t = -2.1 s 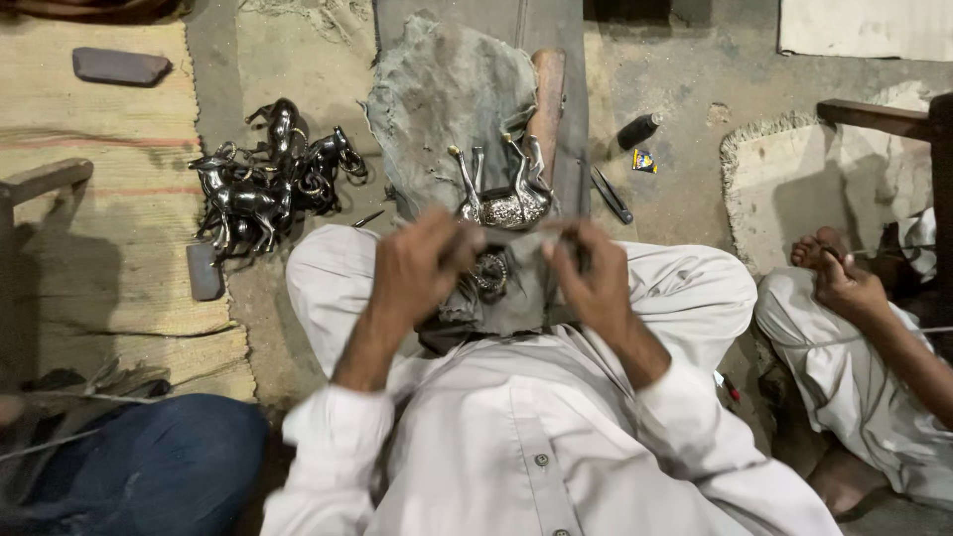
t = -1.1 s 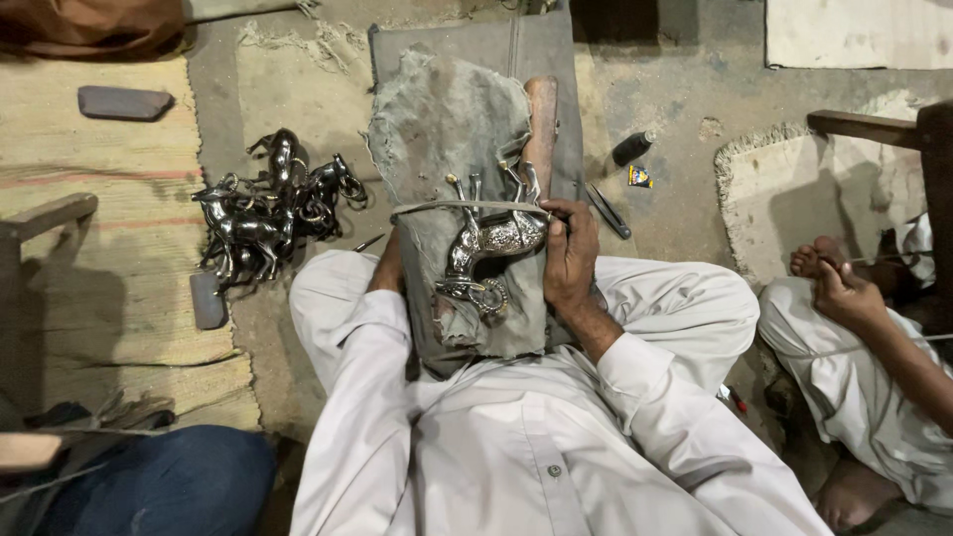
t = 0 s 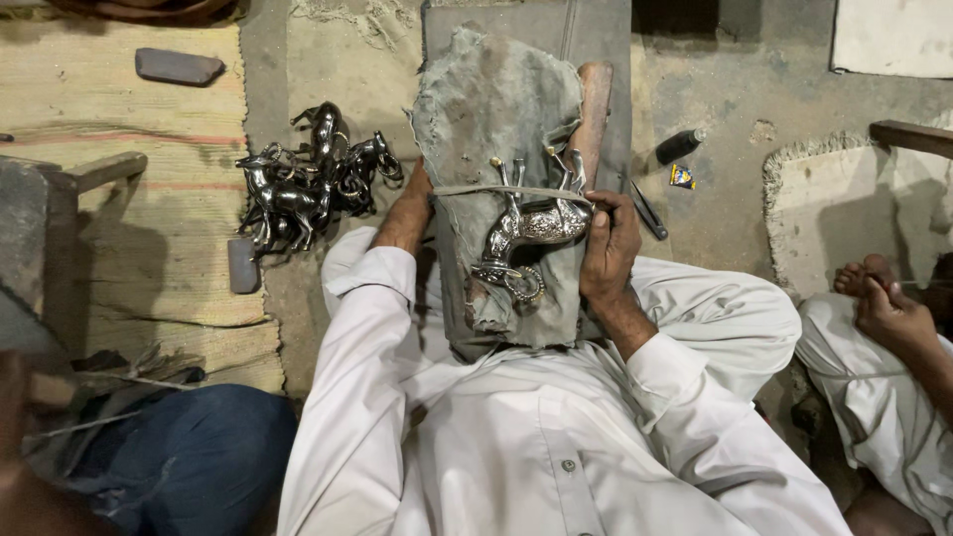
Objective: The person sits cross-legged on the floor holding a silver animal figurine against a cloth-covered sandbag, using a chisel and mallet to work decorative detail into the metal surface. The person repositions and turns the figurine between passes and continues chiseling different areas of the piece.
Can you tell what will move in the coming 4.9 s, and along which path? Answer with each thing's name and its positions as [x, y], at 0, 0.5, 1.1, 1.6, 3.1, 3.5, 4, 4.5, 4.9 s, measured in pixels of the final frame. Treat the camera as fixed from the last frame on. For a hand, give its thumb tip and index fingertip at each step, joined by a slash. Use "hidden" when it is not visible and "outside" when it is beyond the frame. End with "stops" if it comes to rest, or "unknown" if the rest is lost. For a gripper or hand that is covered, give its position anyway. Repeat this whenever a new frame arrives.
grey cord strap: [509, 189] [508, 197] [518, 180] [508, 166] [490, 176] stops
small metal chisel: hidden hidden hidden [379, 266] [537, 182] [536, 205] [533, 214] [526, 205] [520, 199]
dark flat wooden mallet: hidden hidden hidden hidden [769, 227] [737, 220] [727, 230] [715, 212] [738, 185]
left hand: [452, 170]/[449, 157] [405, 190]/[406, 178] [409, 200]/[403, 190] [356, 277]/[359, 263] [540, 202]/[538, 178] [523, 194]/[534, 176] [519, 198]/[535, 186] [509, 201]/[520, 188] [519, 206]/[519, 187]
right hand: [602, 209]/[593, 194] [605, 223]/[595, 206] [632, 208]/[619, 190] [622, 175]/[606, 166] [721, 229]/[779, 203] [716, 185]/[710, 169] [725, 205]/[703, 191] [719, 203]/[699, 192] [734, 191]/[712, 171]

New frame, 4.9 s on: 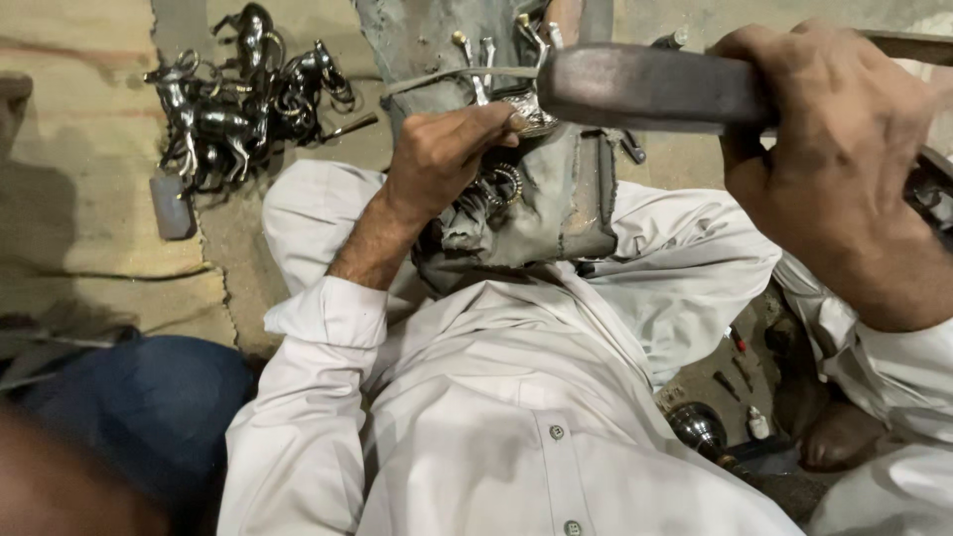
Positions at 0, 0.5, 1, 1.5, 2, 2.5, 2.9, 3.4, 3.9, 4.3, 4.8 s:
small metal chisel: [514, 124] hidden hidden hidden [492, 129] [498, 108] [490, 106] [478, 106] [482, 114] [480, 104] [484, 112]
dark flat wooden mallet: [759, 94] [736, 96] [745, 81] [754, 79] [748, 60] [732, 16] [722, 22] [697, 25] [694, 28] [676, 17] outside
left hand: [512, 133]/[513, 109] [512, 137]/[506, 110] [512, 136]/[504, 99] [514, 139]/[509, 113] [507, 140]/[504, 103] [494, 134]/[492, 97] [485, 136]/[479, 98] [490, 133]/[468, 108] [492, 146]/[469, 127] [495, 141]/[474, 115] [497, 143]/[479, 116]
right hand: [753, 103]/[735, 77] [709, 82]/[700, 58] [715, 76]/[712, 43] [725, 69]/[717, 32] [704, 52]/[694, 24] [696, 33]/outside [685, 30]/outside [669, 28]/outside [662, 22]/outside [660, 40]/[642, 2] [669, 19]/outside

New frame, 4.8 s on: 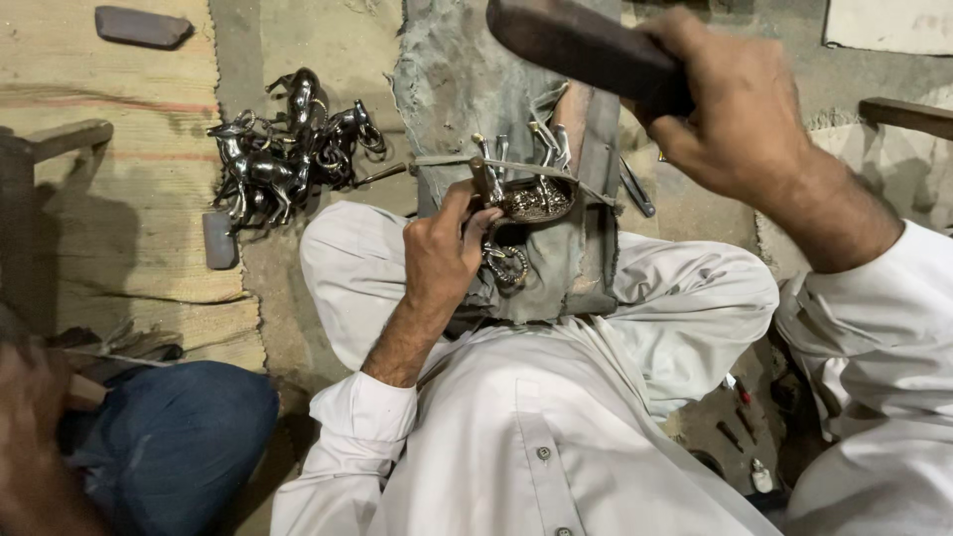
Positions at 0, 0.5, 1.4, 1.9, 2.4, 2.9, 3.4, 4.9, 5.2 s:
small metal chisel: [482, 180] [488, 191] [483, 179] [481, 167] [488, 150] [507, 157] [510, 157] [517, 179] [509, 177]
dark flat wooden mallet: [663, 77] [661, 68] [643, 82] [639, 77] [633, 140] [657, 116] [668, 111] [677, 150] [677, 161]
left hand: [496, 208]/[478, 185] [498, 213]/[482, 190] [496, 202]/[479, 183] [496, 196]/[478, 179] [495, 190]/[487, 159] [509, 198]/[501, 154] [506, 198]/[502, 156] [512, 203]/[516, 165] [510, 200]/[508, 167]
right hand: [652, 105]/[642, 43] [648, 108]/[644, 42] [629, 102]/[609, 73] [632, 95]/[612, 73] [613, 178]/[616, 131] [657, 138]/[643, 89] [655, 128]/[662, 88] [673, 157]/[669, 122] [677, 169]/[663, 141]

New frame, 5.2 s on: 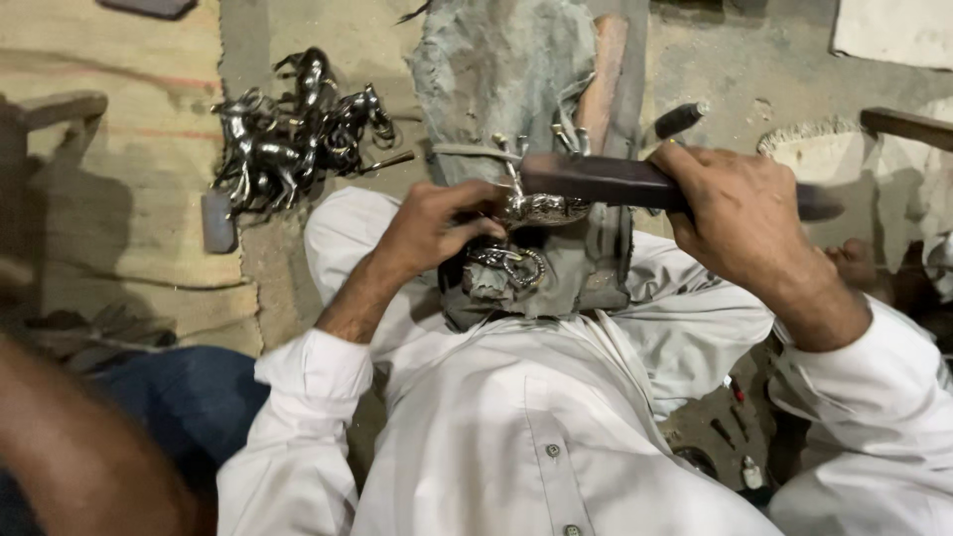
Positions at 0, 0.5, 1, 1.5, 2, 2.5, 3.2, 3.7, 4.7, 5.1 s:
small metal chisel: [499, 207] [515, 203] [516, 206] [515, 212] [513, 215] [541, 198] [569, 206] [561, 200] [548, 195] [543, 194]
dark flat wooden mallet: [681, 188] [672, 174] [683, 173] [674, 180] [666, 183] [654, 211] [696, 226] [705, 210] [708, 206] [718, 187]
left hand: [501, 231]/[498, 195] [516, 233]/[509, 193] [515, 233]/[511, 204] [513, 234]/[513, 205] [506, 234]/[512, 209] [538, 216]/[540, 193] [555, 195]/[573, 190] [550, 193]/[564, 184] [541, 203]/[547, 187] [538, 205]/[540, 184]
right hand: [680, 196]/[665, 167] [663, 188]/[665, 149] [677, 179]/[666, 146] [667, 188]/[663, 158] [661, 181]/[657, 162] [633, 233]/[642, 195] [701, 209]/[690, 193] [695, 196]/[693, 186] [705, 198]/[690, 181] [700, 194]/[689, 179]

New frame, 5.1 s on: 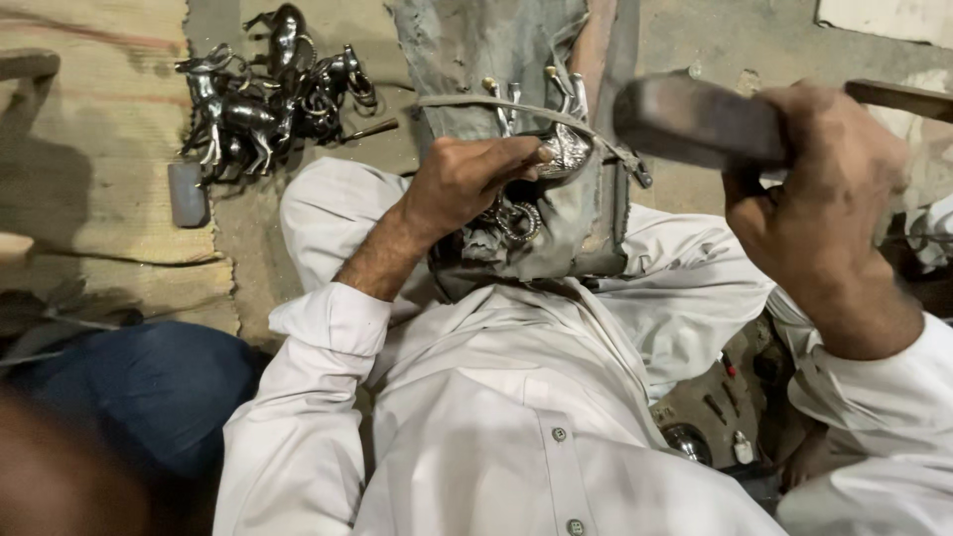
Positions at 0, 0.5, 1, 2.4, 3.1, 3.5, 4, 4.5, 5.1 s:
engraved silver animal figurine: [548, 153] [548, 153] [548, 153] [548, 153] [548, 153] [548, 153] [548, 153] [474, 130] [528, 138]
grey cord strap: [517, 106] [517, 106] [517, 106] [517, 106] [517, 106] [517, 106] [517, 106] [489, 72] [475, 59]
small metal chisel: [538, 155] [537, 149] [535, 160] [467, 136] [452, 128] [452, 146] [306, 167] [420, 79] [419, 111]
dark flat wooden mallet: [767, 134] [760, 129] [747, 136] [670, 59] [651, 25] [678, 48] [664, 246] hidden hidden
left hand: [532, 170]/[535, 142] [523, 175]/[529, 146] [515, 182]/[528, 149] [479, 171]/[454, 139] [470, 170]/[444, 131] [462, 176]/[440, 141] [342, 200]/[331, 182] [447, 120]/[434, 55] [411, 113]/[413, 92]
right hand: [740, 146]/[729, 124] [728, 128]/[739, 107] [726, 146]/[721, 113] [641, 76]/[626, 36] [635, 43]/outside [639, 51]/[625, 23] [641, 252]/[666, 227] [452, 250]/[473, 243] [599, 182]/[591, 173]

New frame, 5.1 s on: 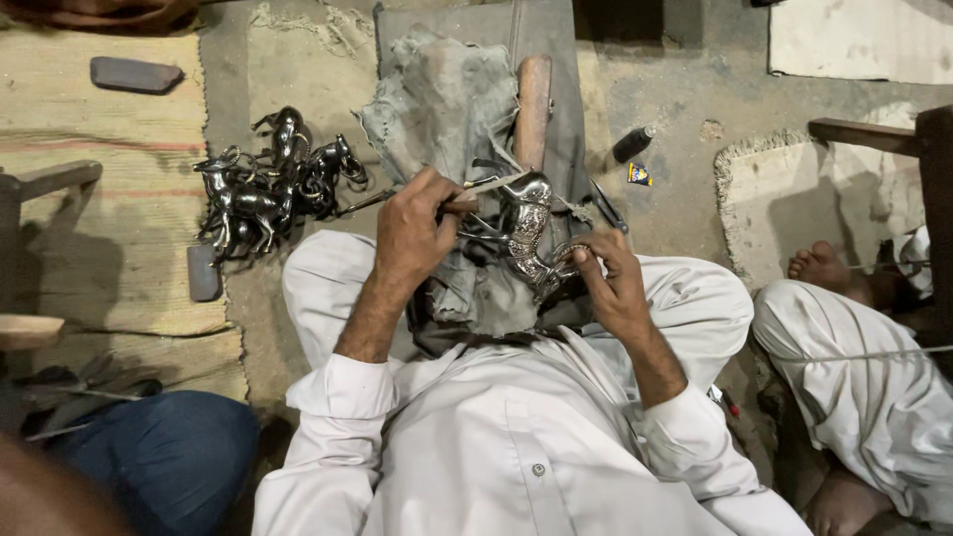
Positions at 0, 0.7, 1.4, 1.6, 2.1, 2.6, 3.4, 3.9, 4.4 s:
engraved silver animal figurine: [526, 228] [501, 248] [502, 240] stops
grey cord strap: [494, 183] [526, 188] [501, 218] [505, 213] [514, 218] [510, 222] [499, 217] stops
small metal chisel: [459, 207] [434, 213] [407, 220] [412, 215] [434, 220] [437, 236] [372, 231] [428, 218] [523, 238]
left hand: [453, 208]/[455, 196] [479, 169]/[468, 169] [422, 234]/[411, 210] [419, 230]/[417, 212] [455, 223]/[431, 221] [464, 236]/[444, 231] [381, 241]/[377, 223] [457, 255]/[447, 217] [513, 257]/[520, 228]
right hand: [578, 250]/[574, 243] [553, 250]/[549, 254] [562, 237]/[554, 235] [564, 232]/[556, 228] [562, 235]/[556, 228] [565, 241]/[558, 235] [606, 234]/[612, 217] [573, 214]/[544, 220] [635, 267]/[631, 256]

